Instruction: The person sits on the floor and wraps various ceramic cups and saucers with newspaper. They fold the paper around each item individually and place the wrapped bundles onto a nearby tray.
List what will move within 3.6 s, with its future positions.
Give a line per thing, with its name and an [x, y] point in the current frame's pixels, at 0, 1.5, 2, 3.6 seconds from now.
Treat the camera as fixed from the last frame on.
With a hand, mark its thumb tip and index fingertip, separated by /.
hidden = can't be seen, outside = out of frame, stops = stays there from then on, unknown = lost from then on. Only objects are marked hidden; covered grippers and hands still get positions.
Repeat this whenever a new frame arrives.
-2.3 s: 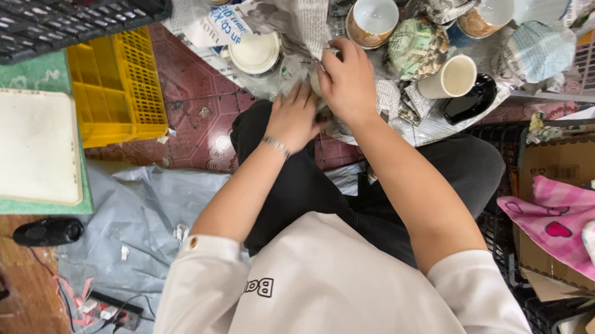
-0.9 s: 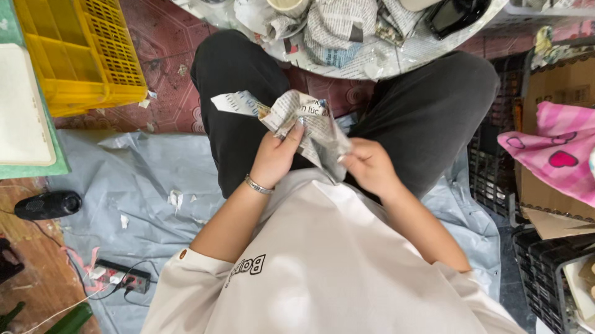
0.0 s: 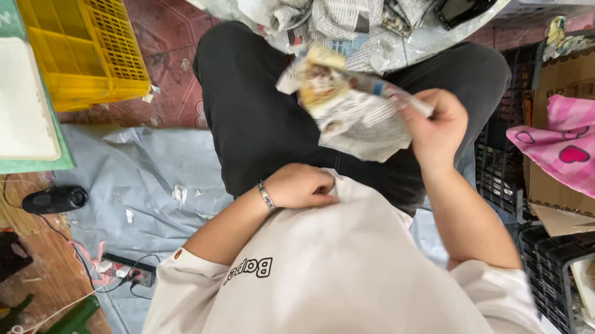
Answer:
newspaper sheet with red and blue masthead: [353, 109] [293, 149] [290, 162] [317, 135]
left hand: [337, 200]/[318, 192] [224, 113]/[219, 109] [217, 123]/[209, 121] [166, 142]/[159, 138]
right hand: [402, 106]/[417, 116] [344, 111]/[344, 117] [338, 137]/[334, 146] [397, 106]/[388, 103]

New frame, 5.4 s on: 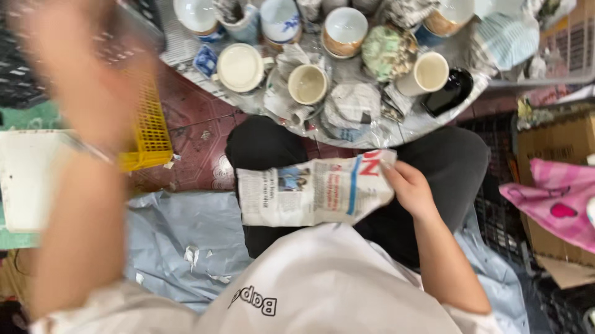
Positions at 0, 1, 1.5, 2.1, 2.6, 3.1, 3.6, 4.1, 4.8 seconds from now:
newspaper sheet with red and blue masthead: [314, 190] [282, 143] [252, 163] [250, 161] [246, 145] [229, 151] [254, 171] [249, 167] [234, 168]
small clear glass: hidden hidden outside outside [375, 36] [291, 233] [286, 187] [279, 183] [277, 185]
left hand: [184, 84]/[156, 44] [282, 196]/[274, 171] [283, 188]/[275, 172] [281, 186]/[273, 168] [268, 201]/[266, 181] [286, 203]/[270, 181] [264, 222]/[255, 199] [272, 210]/[267, 199] [283, 226]/[260, 207]
right hand: [386, 168]/[378, 168] [323, 101]/[327, 95] outside outside [409, 33]/[413, 26] [292, 211]/[291, 215] [302, 174]/[298, 179] [301, 177]/[299, 178] [304, 171]/[302, 173]

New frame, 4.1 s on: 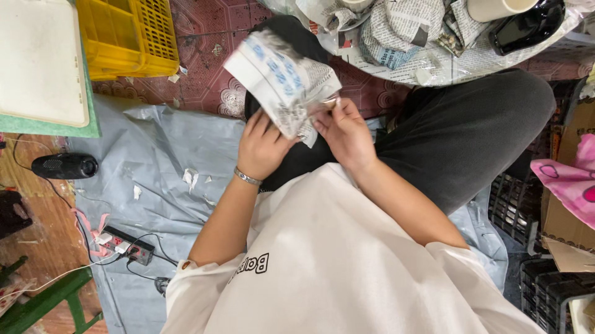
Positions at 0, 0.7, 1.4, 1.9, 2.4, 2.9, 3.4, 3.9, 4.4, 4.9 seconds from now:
newspaper sheet with red and blue masthead: [281, 82] [264, 78] [274, 92] [272, 88] [276, 97] [269, 84] [280, 90] [273, 94] [275, 94] [276, 90]
small clear glass: [311, 109] [311, 110] [300, 137] [300, 137] [301, 135] [301, 130] [301, 130] hidden hidden hidden
left hand: [297, 140]/[294, 125] [307, 159]/[286, 131] [285, 164]/[291, 139] [293, 152]/[283, 125] [304, 153]/[288, 122] [290, 140]/[287, 129] [280, 134]/[277, 133] [286, 150]/[279, 140] [281, 149]/[273, 137] [269, 122]/[259, 102]
right hand: [339, 107]/[337, 107] [344, 100]/[342, 102] [321, 158]/[312, 136] [321, 153]/[317, 126] [322, 149]/[326, 121] [328, 127]/[326, 111] [316, 154]/[316, 134] [323, 131]/[321, 136] [324, 127]/[323, 132] [327, 111]/[329, 103]

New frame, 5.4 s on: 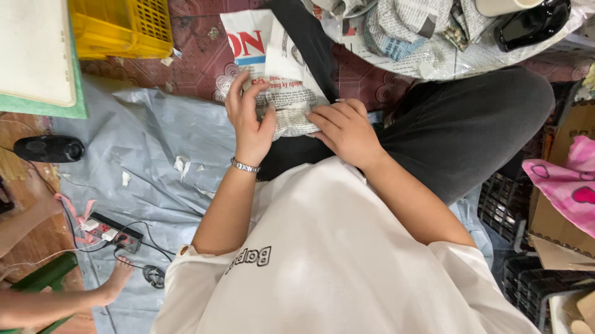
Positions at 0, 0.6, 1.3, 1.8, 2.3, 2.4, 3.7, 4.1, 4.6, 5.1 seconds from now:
newspaper sheet with red and blue masthead: [277, 76] [273, 76] [279, 75] [281, 75] [288, 82] [291, 86] [293, 63] [301, 63] [309, 57] [298, 61]
left hand: [271, 108]/[266, 88] [285, 124]/[278, 120] [281, 105]/[272, 99] [292, 129]/[282, 107] [284, 101]/[279, 98] [283, 98]/[277, 96] [294, 90]/[287, 71] [297, 91]/[287, 74] [302, 72]/[292, 51] [296, 84]/[289, 61]
right hand: [314, 136]/[308, 115] [313, 125]/[306, 107] [315, 127]/[313, 107] [317, 120]/[317, 97] [318, 123]/[321, 96] [317, 127]/[321, 96] [319, 105]/[317, 79] [326, 94]/[325, 67] [323, 94]/[321, 60] [318, 87]/[315, 46]

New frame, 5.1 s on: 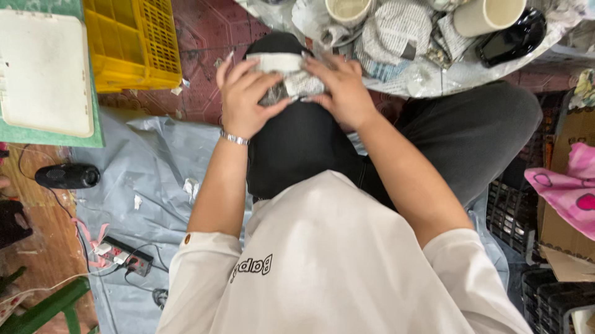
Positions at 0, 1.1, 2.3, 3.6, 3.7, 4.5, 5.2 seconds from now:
newspaper sheet with red and blue masthead: [288, 79] [294, 113] [361, 125] [372, 166] [373, 159] [373, 156] [376, 171]
left hand: [288, 100]/[279, 80] [277, 89]/[274, 64] [339, 120]/[348, 108] [358, 185]/[362, 169] [355, 173]/[361, 156] [351, 164]/[358, 151] [368, 193]/[369, 182]
right hand: [309, 102]/[303, 65] [314, 125]/[312, 98] [380, 107]/[372, 119] [404, 178]/[412, 165] [396, 168]/[412, 156] [384, 165]/[378, 153] [398, 182]/[386, 168]

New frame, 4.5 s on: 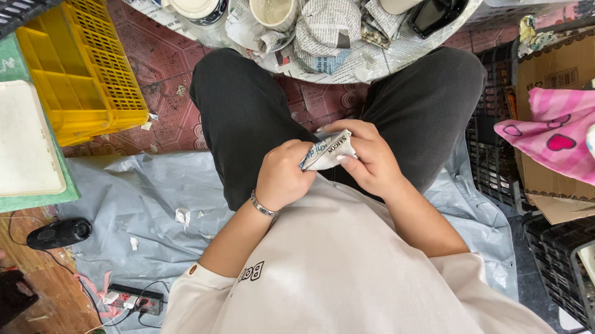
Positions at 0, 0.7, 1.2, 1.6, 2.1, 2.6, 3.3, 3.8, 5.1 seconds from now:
newspaper sheet with red and blue masthead: [328, 152] [334, 166] [332, 169] [330, 170] [330, 173] [334, 149] [336, 133] [329, 156] outside
left hand: [312, 165]/[316, 150] [336, 189]/[336, 177] [330, 194]/[334, 182] [325, 195]/[331, 185] [319, 198]/[330, 189] [333, 170]/[336, 156] [333, 153]/[325, 123] [319, 155]/[331, 163] [248, 97]/[239, 66]
right hand: [336, 159]/[331, 149] [349, 173]/[340, 162] [361, 166]/[343, 135] [356, 142]/[324, 146] [350, 158]/[328, 156] [358, 109]/[343, 133] [358, 91]/[337, 110] [340, 126]/[338, 130] outside

